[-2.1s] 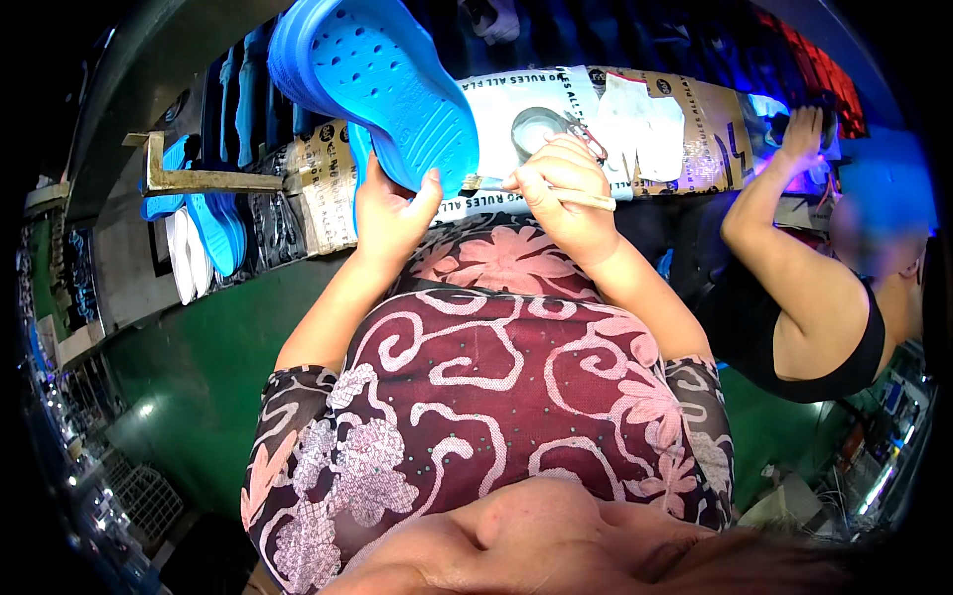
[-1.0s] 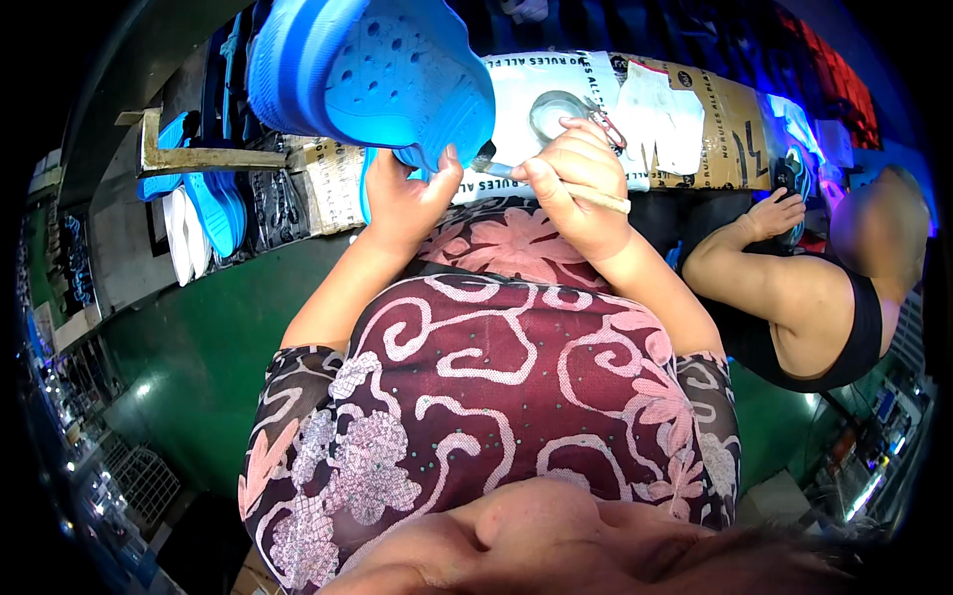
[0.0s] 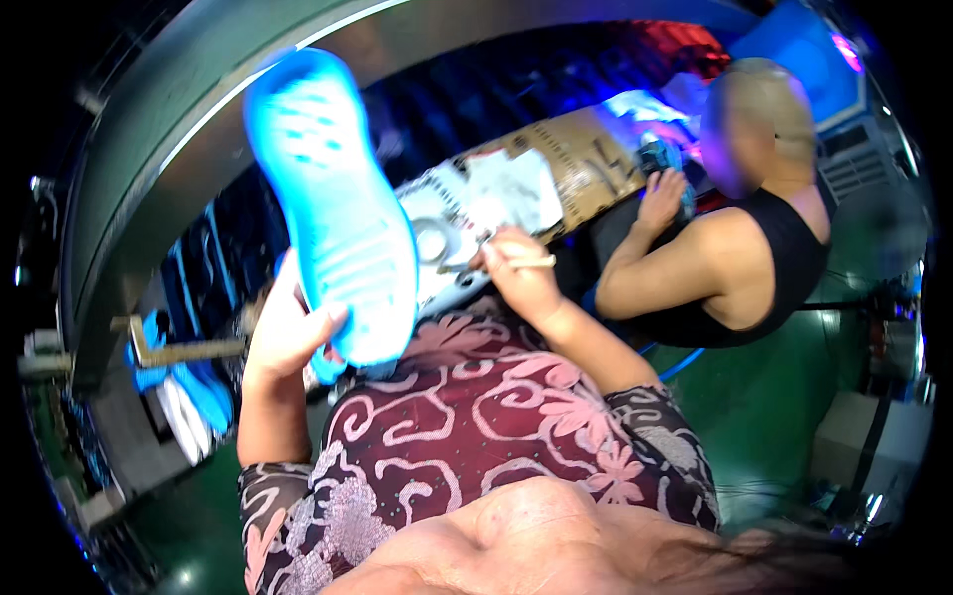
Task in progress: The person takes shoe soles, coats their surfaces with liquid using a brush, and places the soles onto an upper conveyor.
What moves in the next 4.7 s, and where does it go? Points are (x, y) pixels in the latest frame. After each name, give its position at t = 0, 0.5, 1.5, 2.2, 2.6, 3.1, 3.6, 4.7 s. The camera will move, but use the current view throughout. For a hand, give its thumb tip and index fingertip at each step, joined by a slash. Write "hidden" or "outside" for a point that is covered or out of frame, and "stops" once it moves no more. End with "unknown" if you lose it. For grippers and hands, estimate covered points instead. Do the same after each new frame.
wooden-handled brush: (506, 263) (512, 263) (443, 270) (437, 273) (439, 265) (385, 288) (386, 295) (378, 299)
stack of blue soles: (205, 396) (205, 396) (208, 382) (262, 337) (239, 334) (243, 271) (258, 264) (236, 292)
stack of blue soles: hidden hidden hidden (262, 336) (254, 340) (210, 336) stops
left hand: (352, 296)/(341, 224) outside (222, 418)/(219, 415) (283, 390)/(280, 384) (237, 375)/(241, 367) (297, 321)/(276, 304) (309, 320)/(283, 296) (303, 315)/(283, 297)
right hand: (483, 252)/(484, 264) (506, 244)/(497, 260) (434, 250)/(431, 267) (431, 251)/(428, 266) (430, 244)/(426, 265) (367, 266)/(373, 284) (365, 288)/(375, 298) (360, 284)/(368, 301)

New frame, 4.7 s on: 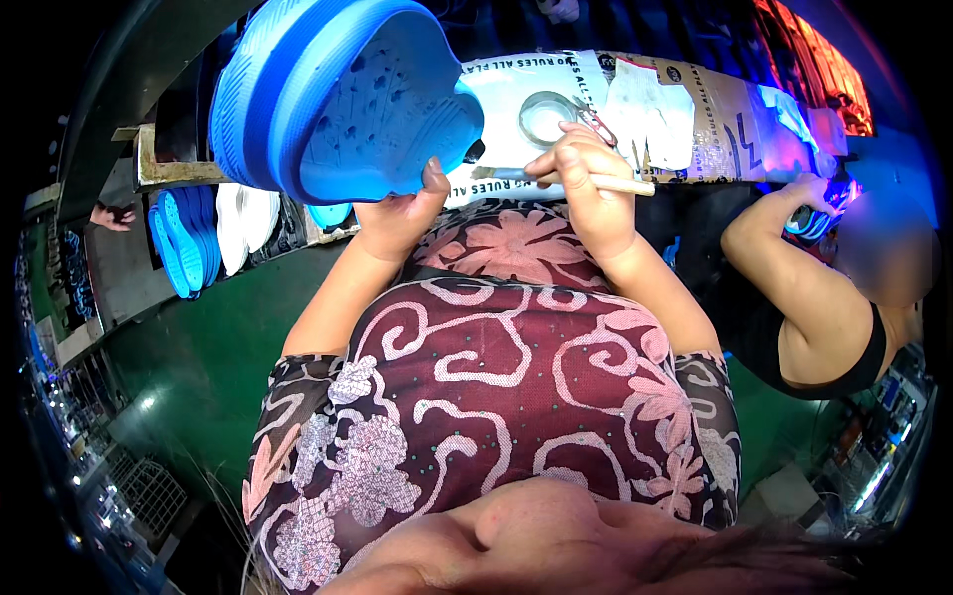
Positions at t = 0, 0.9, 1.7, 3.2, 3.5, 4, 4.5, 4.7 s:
wooden-handled brush: (563, 178) (654, 205) (618, 189) (608, 133) (589, 166) (568, 175) (567, 172) (561, 176)
stack of blue soles: (350, 101) (664, 78) hidden hidden hidden hidden hidden hidden
stack of blue soles: (363, 158) (363, 158) (363, 158) (366, 86) (390, 55) (411, 58) (408, 64) (398, 63)
left hand: (436, 157)/(421, 126) (578, 131)/(598, 59) (352, 143)/(343, 117) (408, 151)/(387, 122) (439, 134)/(413, 104) (451, 146)/(427, 111) (447, 149)/(424, 117) (446, 149)/(420, 115)
right hand: (556, 154)/(540, 174) (645, 179)/(626, 189) (627, 167)/(601, 178) (628, 111)/(594, 118) (600, 141)/(570, 155) (556, 152)/(549, 166) (548, 151)/(547, 161) (536, 157)/(542, 167)

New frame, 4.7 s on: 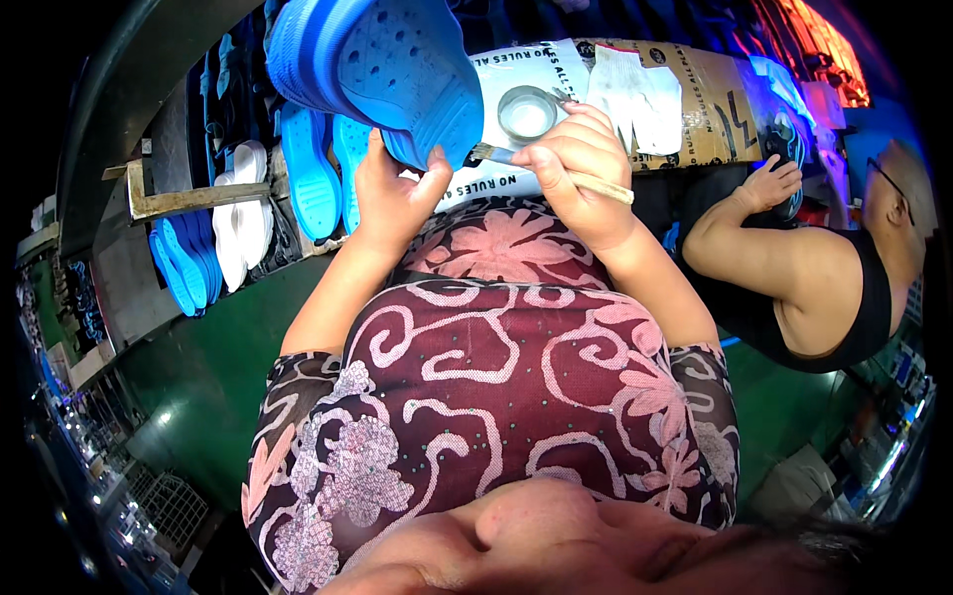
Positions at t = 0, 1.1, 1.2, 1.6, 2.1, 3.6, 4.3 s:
wooden-handled brush: (554, 171) (576, 169) (601, 168) (634, 149) (618, 169) (563, 156) (540, 174)
stack of blue soles: (384, 71) (423, 88) (354, 67) (640, 34) hidden hidden hidden
stack of blue soles: (350, 155) hidden hidden hidden hidden (297, 111) (351, 87)
left hand: (440, 152)/(411, 121) (438, 137)/(440, 93) (425, 133)/(416, 84) (573, 107)/(602, 29) outside (365, 177)/(350, 156) (407, 169)/(395, 143)
right hand: (527, 153)/(535, 163) (549, 151)/(556, 163) (582, 141)/(579, 157) (626, 151)/(610, 164) (621, 149)/(603, 159) (562, 126)/(539, 149) (516, 151)/(515, 168)

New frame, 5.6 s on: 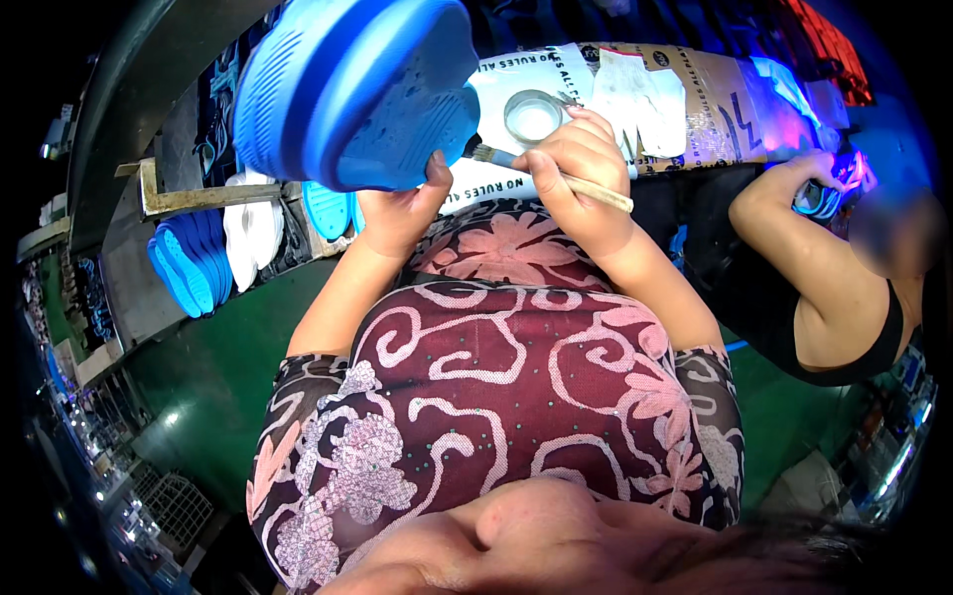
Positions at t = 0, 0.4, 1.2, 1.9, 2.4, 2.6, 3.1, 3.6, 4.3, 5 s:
wooden-handled brush: (551, 176) (634, 182) (629, 186) (583, 170) (551, 160) (524, 171) (535, 169) (529, 171) (537, 165) (524, 179)
stack of blue soles: (360, 92) (337, 3) hidden hidden hidden hidden hidden hidden hidden hidden
stack of blue soles: hidden hidden hidden (363, 167) (338, 99) (363, 79) (356, 84) (321, 93) (336, 77) (327, 89)
left hand: (436, 153)/(430, 125) (421, 139)/(407, 84) (576, 16)/outside (350, 208)/(360, 209) (387, 171)/(376, 150) (409, 160)/(396, 136) (413, 160)/(398, 135) (415, 159)/(392, 135) (413, 149)/(389, 122) (420, 156)/(397, 130)
right hand: (532, 157)/(536, 166) (619, 155)/(606, 170) (631, 162)/(611, 172) (584, 143)/(565, 162) (546, 131)/(527, 151) (502, 145)/(498, 163) (509, 146)/(510, 165) (509, 143)/(505, 167) (529, 132)/(519, 151) (507, 158)/(511, 172)

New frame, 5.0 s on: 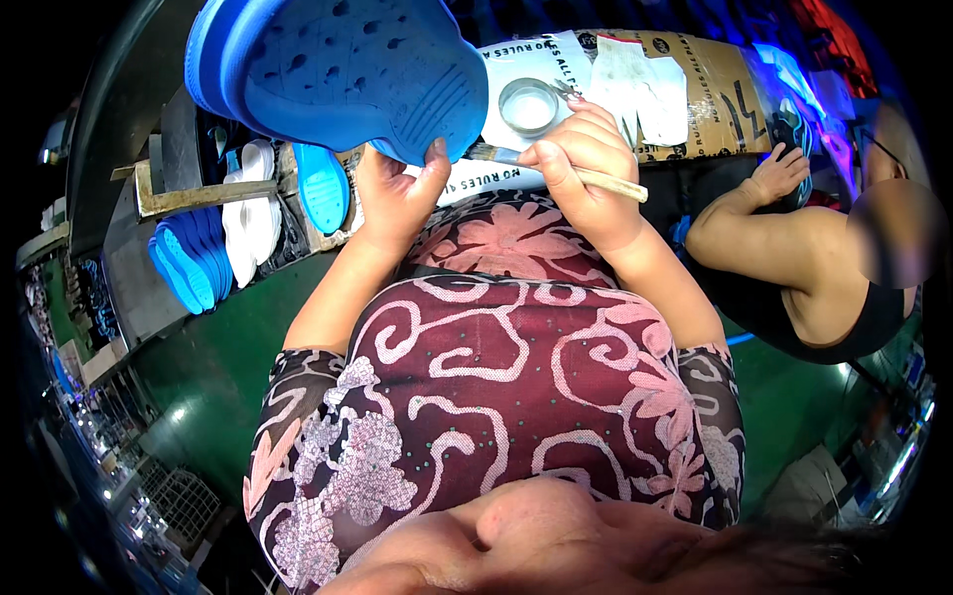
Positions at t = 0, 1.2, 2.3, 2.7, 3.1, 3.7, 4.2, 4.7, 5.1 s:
wooden-handled brush: (557, 170) (617, 175) (578, 145) (511, 158) (520, 151) (499, 163) (495, 162) (497, 151) (555, 153)
stack of blue soles: (320, 181) (320, 181) (281, 125) (335, 77) (340, 84) (306, 92) (260, 114) (250, 129) (216, 111)
left hand: (443, 144)/(419, 116) outside (362, 174)/(337, 149) (407, 152)/(376, 118) (406, 154)/(378, 122) (404, 150)/(366, 117) (396, 148)/(364, 121) (395, 145)/(362, 114) (372, 132)/(353, 106)
right hand: (541, 148)/(542, 162) (620, 152)/(601, 163) (574, 117)/(554, 139) (489, 137)/(493, 154) (492, 134)/(499, 150) (476, 147)/(481, 157) (473, 143)/(475, 155) (480, 132)/(480, 147) (539, 125)/(526, 149)

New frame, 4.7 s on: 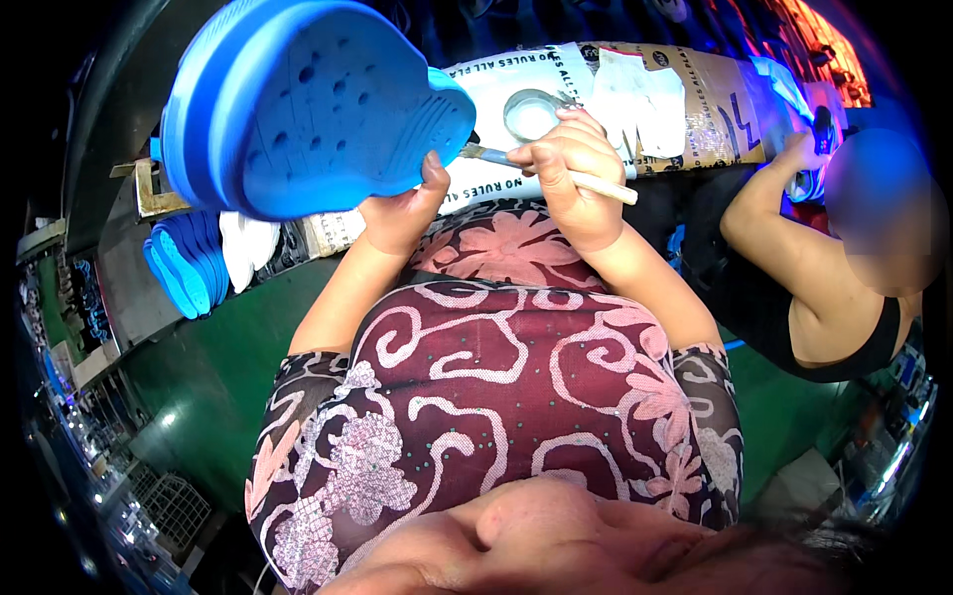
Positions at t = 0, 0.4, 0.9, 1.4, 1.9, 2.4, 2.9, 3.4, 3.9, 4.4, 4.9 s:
wooden-handled brush: (548, 170) (597, 175) (648, 193) (649, 190) (593, 168) (591, 170) (583, 165) (595, 121) (560, 112) (586, 112) (605, 127)
stack of blue soles: (316, 112) (289, 75) hidden hidden hidden hidden hidden hidden hidden hidden hidden
stack of white soles: (238, 250) (238, 250) (238, 250) (238, 250) (238, 250) (238, 250) (229, 236) (252, 279) (341, 189) (295, 156) (286, 89)
stack of white soles: (262, 238) (262, 238) (262, 238) (262, 238) (262, 238) (189, 240) (212, 253) (262, 243) (331, 154) (334, 130) (334, 130)
left hand: (434, 152)/(404, 117) (414, 137)/(396, 108) (774, 22)/(761, 14) outside (246, 257)/(262, 267) (258, 234)/(257, 233) (222, 271)/(226, 267) (241, 325)/(246, 312) (336, 254)/(342, 242) (348, 205)/(343, 188) (377, 152)/(359, 131)
right hand: (536, 149)/(528, 163) (586, 147)/(568, 168) (651, 166)/(625, 177) (656, 169)/(630, 176) (586, 147)/(563, 162) (600, 141)/(576, 159) (591, 135)/(572, 153) (588, 102)/(576, 113) (535, 105)/(543, 110) (572, 96)/(564, 108) (606, 98)/(577, 112)

